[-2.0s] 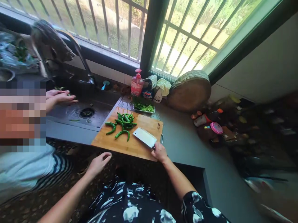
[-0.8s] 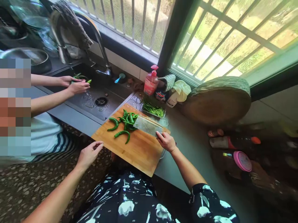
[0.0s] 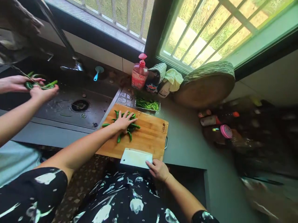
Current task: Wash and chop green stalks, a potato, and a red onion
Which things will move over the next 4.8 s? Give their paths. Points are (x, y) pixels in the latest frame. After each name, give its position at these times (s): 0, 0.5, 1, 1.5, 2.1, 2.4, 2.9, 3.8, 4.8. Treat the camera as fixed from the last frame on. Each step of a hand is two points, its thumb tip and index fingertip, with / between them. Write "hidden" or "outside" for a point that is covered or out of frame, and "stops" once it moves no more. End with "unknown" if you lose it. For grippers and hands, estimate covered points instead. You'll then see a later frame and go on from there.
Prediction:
cleaver with wooden handle: (137, 159) (146, 136) (150, 124) (108, 105) (66, 103) hidden hidden (40, 104) (43, 93)
left hand: (126, 133)/(137, 119) (121, 130)/(134, 121) (124, 134)/(135, 122) (84, 134)/(90, 130) (63, 134)/(71, 131) (53, 143)/(61, 140) (50, 142)/(58, 138) (50, 141)/(59, 138) (44, 139)/(53, 136)
right hand: (151, 170)/(147, 161) (152, 150)/(152, 142) (157, 138)/(156, 130) (122, 114)/(119, 108) (77, 106)/(80, 106) (64, 107)/(67, 107) (70, 108)/(72, 110) (62, 106)/(60, 106) (58, 100)/(59, 99)

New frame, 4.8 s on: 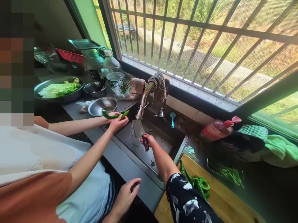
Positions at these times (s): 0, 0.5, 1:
cleaver with wooden handle: (138, 129) (150, 138) (166, 149)
left hand: (139, 185)/(142, 181) (151, 177)/(152, 173) (156, 170)/(152, 167)

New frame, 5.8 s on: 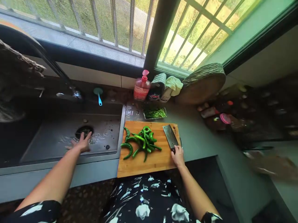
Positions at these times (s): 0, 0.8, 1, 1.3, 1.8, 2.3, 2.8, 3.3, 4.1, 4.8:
curved green chili pepper: (129, 149) (124, 144) (118, 146) (134, 140) (102, 142) (120, 129) (146, 128) (139, 127) (135, 126) hidden
short green chili pepper: hidden (160, 137) (161, 138) (146, 148) (100, 156) hidden hidden hidden hidden hidden
small curled green chili pepper: (128, 132) (128, 132) (128, 132) (128, 132) (127, 135) (158, 132) hidden hidden hidden hidden
long green chili pepper: hidden hidden hidden hidden hidden hidden (172, 149) (172, 149) (173, 157) (185, 165)
left hand: (97, 142)/(92, 137) (134, 149)/(130, 151) (131, 151)/(126, 152) (143, 147)/(140, 142) (101, 149)/(101, 147) (123, 137)/(122, 130) (147, 134)/(149, 128) (143, 134)/(141, 125) (142, 133)/(138, 125) (110, 138)/(109, 137)
right hand: (173, 151)/(174, 146) (162, 143)/(159, 139) (164, 143)/(161, 139) (151, 150)/(146, 147) (122, 133)/(124, 136) (155, 140)/(157, 138) (149, 148)/(150, 149) (154, 148)/(154, 144) (167, 146)/(163, 144) (168, 147)/(165, 145)

